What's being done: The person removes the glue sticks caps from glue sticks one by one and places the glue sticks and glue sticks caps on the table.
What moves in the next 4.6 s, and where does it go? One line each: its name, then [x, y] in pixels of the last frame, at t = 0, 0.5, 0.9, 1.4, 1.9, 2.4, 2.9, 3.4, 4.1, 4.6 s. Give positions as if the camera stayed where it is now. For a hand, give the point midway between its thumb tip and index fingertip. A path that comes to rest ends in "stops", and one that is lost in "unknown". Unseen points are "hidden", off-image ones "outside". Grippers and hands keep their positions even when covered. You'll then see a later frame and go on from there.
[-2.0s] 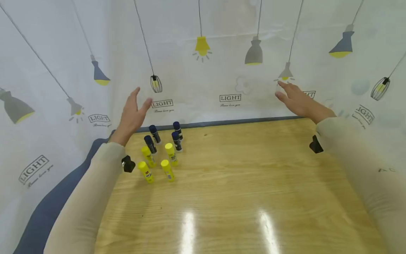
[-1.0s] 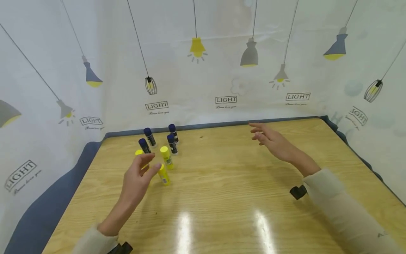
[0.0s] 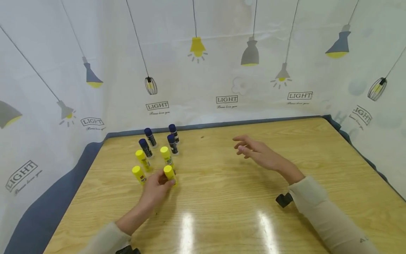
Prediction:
yellow glue stick: [172, 179] [188, 172] [201, 166] [213, 162] [219, 163] [218, 168] [217, 166] [218, 160] stops
yellow glue stick cap: [168, 171] [187, 162] [202, 156] [217, 153] [226, 156] [224, 164] [223, 163] [224, 157] stops
left hand: [176, 173] [192, 165] [205, 161] [217, 158] [222, 163] [222, 166] [222, 163] stops
right hand: [234, 143] [229, 145] [224, 144] [225, 138] [223, 149] [225, 162] [223, 161] [224, 156] stops

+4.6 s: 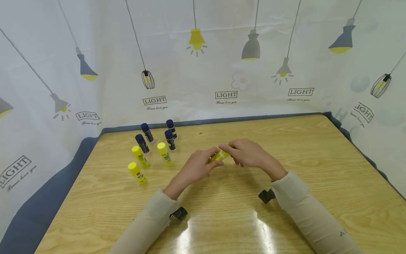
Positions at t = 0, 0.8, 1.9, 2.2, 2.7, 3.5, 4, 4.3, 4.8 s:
yellow glue stick: [217, 157] [217, 156] [216, 155] [216, 154] [216, 153] [220, 150] [231, 143] [237, 140] [243, 133]
yellow glue stick cap: [225, 153] [226, 151] [228, 145] [228, 143] [232, 138] [244, 132] [251, 128] [253, 127] [255, 126]
left hand: [222, 159] [222, 158] [222, 156] [221, 155] [220, 155] [224, 147] [234, 140] [240, 137] [244, 130]
right hand: [224, 152] [225, 151] [226, 148] [225, 145] [230, 139] [240, 134] [248, 129] [250, 128] [252, 128]

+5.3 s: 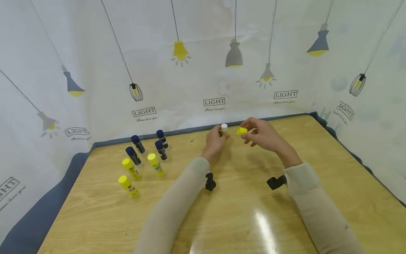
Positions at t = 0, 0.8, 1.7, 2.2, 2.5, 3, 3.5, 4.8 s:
yellow glue stick cap: [242, 131] [241, 132] [253, 126] [255, 129] [262, 129] [272, 130] [279, 132] [273, 139]
left hand: [226, 131] [225, 132] [218, 138] [207, 145] [179, 147] [155, 147] [159, 155] [163, 160]
right hand: [240, 132] [239, 133] [249, 128] [252, 128] [259, 129] [268, 129] [274, 132] [269, 138]

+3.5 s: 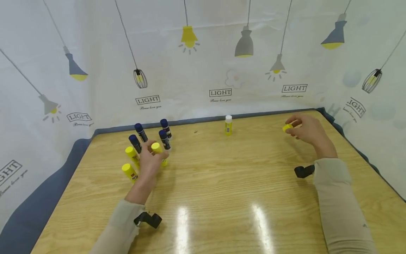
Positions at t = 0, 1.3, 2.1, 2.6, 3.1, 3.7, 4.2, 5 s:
yellow glue stick cap: [287, 128] [280, 134] stops
yellow glue stick: [162, 158] [161, 156] [162, 155] [165, 149] [176, 153] [185, 153] [199, 148] [206, 149]
yellow glue stick cap: [156, 147] [156, 148] [157, 147] [163, 141] [176, 138] [187, 139] [202, 134] [210, 135]
left hand: [163, 146] [167, 151] [169, 151] [171, 147] [180, 148] [189, 150] [203, 145] [210, 145]
right hand: [281, 127] [275, 133] [277, 133] [282, 127] [276, 117] [264, 116] [250, 119] [229, 130]

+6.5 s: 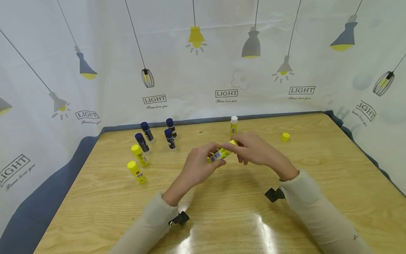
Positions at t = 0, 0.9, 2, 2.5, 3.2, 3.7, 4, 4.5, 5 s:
yellow glue stick: [219, 155] [221, 153] [221, 154] [221, 154] [222, 151] [219, 152] [217, 151] [208, 133] [212, 128]
yellow glue stick cap: [232, 145] [231, 144] [231, 144] [231, 143] [231, 138] [233, 134] [241, 128] [252, 124] [265, 119]
left hand: [224, 153] [224, 152] [224, 155] [224, 155] [223, 153] [221, 153] [218, 152] [211, 132] [214, 127]
right hand: [227, 149] [228, 149] [228, 149] [228, 148] [227, 140] [229, 136] [235, 130] [247, 126] [258, 120]

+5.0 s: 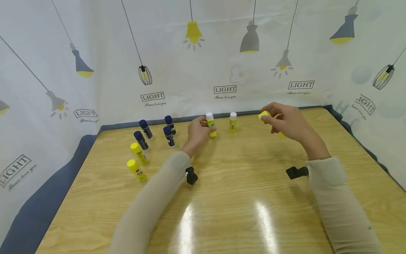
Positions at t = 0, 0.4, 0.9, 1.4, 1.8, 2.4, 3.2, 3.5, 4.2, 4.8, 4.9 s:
yellow glue stick cap: [264, 116] [271, 115] [284, 114] [292, 115] [296, 115] [299, 123] [296, 130] stops
left hand: [213, 124] [217, 124] [218, 123] [217, 125] [218, 126] [211, 126] [200, 147] [200, 151] [193, 148] [155, 132] [149, 131]
right hand: [257, 116] [264, 115] [279, 113] [287, 115] [291, 114] [293, 122] [292, 127] [290, 128] [289, 127] [294, 126] [295, 125]

